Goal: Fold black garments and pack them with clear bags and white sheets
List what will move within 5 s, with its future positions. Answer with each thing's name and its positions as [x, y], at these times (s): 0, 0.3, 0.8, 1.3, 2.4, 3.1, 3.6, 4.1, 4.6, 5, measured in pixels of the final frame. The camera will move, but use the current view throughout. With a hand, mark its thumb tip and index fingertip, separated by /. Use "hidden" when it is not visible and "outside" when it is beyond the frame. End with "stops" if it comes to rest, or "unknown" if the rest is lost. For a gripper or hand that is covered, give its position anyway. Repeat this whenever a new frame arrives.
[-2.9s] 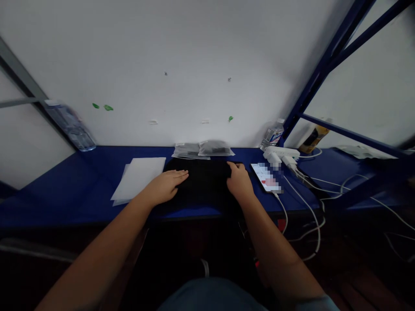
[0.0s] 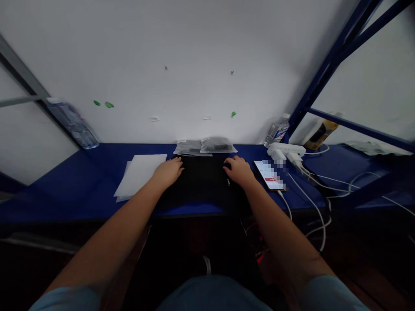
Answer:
left hand: [182, 168]/[184, 166] [180, 165]/[183, 166] [178, 160]/[180, 162] [174, 192]/[176, 192] [181, 163]/[182, 161] [201, 174]/[199, 164] [202, 171]/[200, 162] [203, 175]/[198, 163] unknown
right hand: [225, 167]/[224, 163] [227, 162]/[225, 161] [230, 160]/[226, 156] [234, 193]/[234, 192] [223, 154]/[221, 154] [214, 170]/[214, 158] [215, 168]/[215, 158] [215, 173]/[218, 161] unknown

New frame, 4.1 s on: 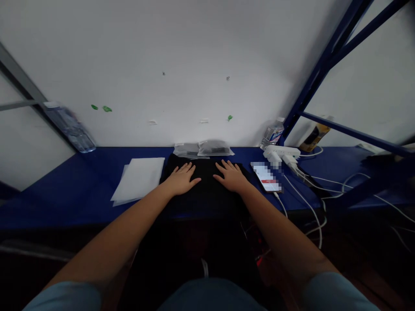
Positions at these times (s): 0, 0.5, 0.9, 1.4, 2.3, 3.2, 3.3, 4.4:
frosted clear zip bag: [215, 149] [215, 149] [215, 149] [215, 149] [215, 149] [222, 145] [222, 145] [203, 158]

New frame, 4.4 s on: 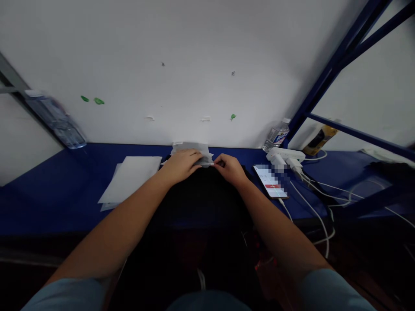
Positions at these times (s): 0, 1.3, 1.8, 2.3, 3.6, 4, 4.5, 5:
frosted clear zip bag: [204, 160] [204, 160] [198, 158] [202, 159] [201, 166] stops
black garment: hidden hidden hidden [203, 158] [202, 169] stops
left hand: [201, 165]/[205, 158] [194, 156]/[194, 159] [175, 151]/[174, 154] [187, 159]/[182, 160] [193, 152]/[190, 159] [189, 150]/[190, 161] [188, 151]/[191, 161] [194, 148]/[197, 157]
right hand: [213, 165]/[214, 165] [221, 160]/[221, 162] [224, 157]/[225, 159] [224, 161]/[223, 156] [212, 169]/[203, 165] [208, 170]/[200, 167] stops

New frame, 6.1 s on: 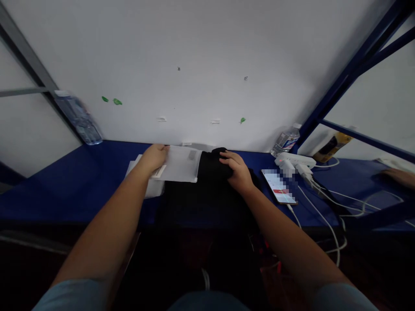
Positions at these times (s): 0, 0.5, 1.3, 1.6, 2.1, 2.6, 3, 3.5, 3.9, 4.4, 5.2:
frosted clear zip bag: [178, 164] [151, 172] [145, 172] stops
black garment: [215, 166] [199, 174] [195, 175] [195, 175] [195, 175] [195, 175] [188, 174] [189, 175] [206, 170] [211, 181] [205, 180]
left hand: [168, 148]/[169, 155] [151, 157]/[142, 151] [187, 172]/[191, 165] [185, 174]/[192, 165] [182, 171]/[189, 162] [180, 169]/[185, 162] [170, 161]/[174, 156] [169, 164]/[177, 156] [190, 178]/[195, 165] [185, 183]/[201, 176] [198, 182]/[203, 170]
right hand: [223, 168]/[217, 162] [218, 185]/[205, 174] [208, 186]/[201, 170] [193, 200]/[191, 173] [200, 183]/[193, 172] [201, 193]/[200, 176] [198, 186]/[195, 168] [192, 191]/[190, 176] [221, 181]/[233, 158] [235, 185]/[234, 177] [203, 191]/[210, 173]

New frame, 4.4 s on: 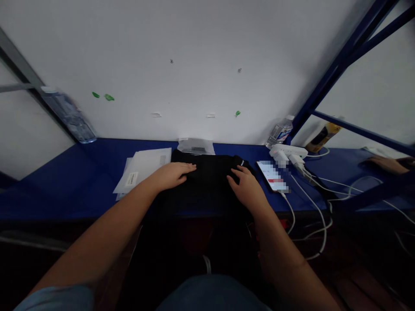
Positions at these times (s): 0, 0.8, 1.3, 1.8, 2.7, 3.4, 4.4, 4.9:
black garment: [209, 174] [203, 173] [204, 173] [212, 173] [206, 174] [205, 172] [211, 173] [211, 185]
left hand: [184, 177]/[199, 169] [196, 176]/[201, 163] [197, 180]/[201, 167] [198, 180]/[201, 167] [184, 165]/[182, 160] [181, 159]/[180, 158] [175, 174]/[179, 172] [167, 191]/[166, 195]
right hand: [231, 176]/[231, 169] [201, 183]/[207, 166] [217, 178]/[210, 165] [243, 170]/[241, 156] [224, 166]/[228, 164] [227, 161]/[227, 157] [243, 175]/[239, 176] [240, 205]/[238, 204]

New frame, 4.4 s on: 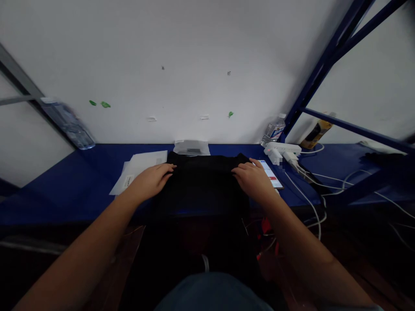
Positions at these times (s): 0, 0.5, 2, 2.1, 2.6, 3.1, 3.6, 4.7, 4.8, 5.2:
black garment: [204, 174] [204, 185] [204, 182] stops
frosted clear zip bag: [192, 148] [192, 148] [192, 148] [192, 148] [192, 148] [192, 148] [196, 148] [197, 143] [199, 144] [202, 149]
left hand: [170, 175]/[174, 174] [161, 192]/[161, 196] unknown
right hand: [236, 174]/[232, 176] [232, 203]/[231, 202] [211, 178]/[214, 165] unknown

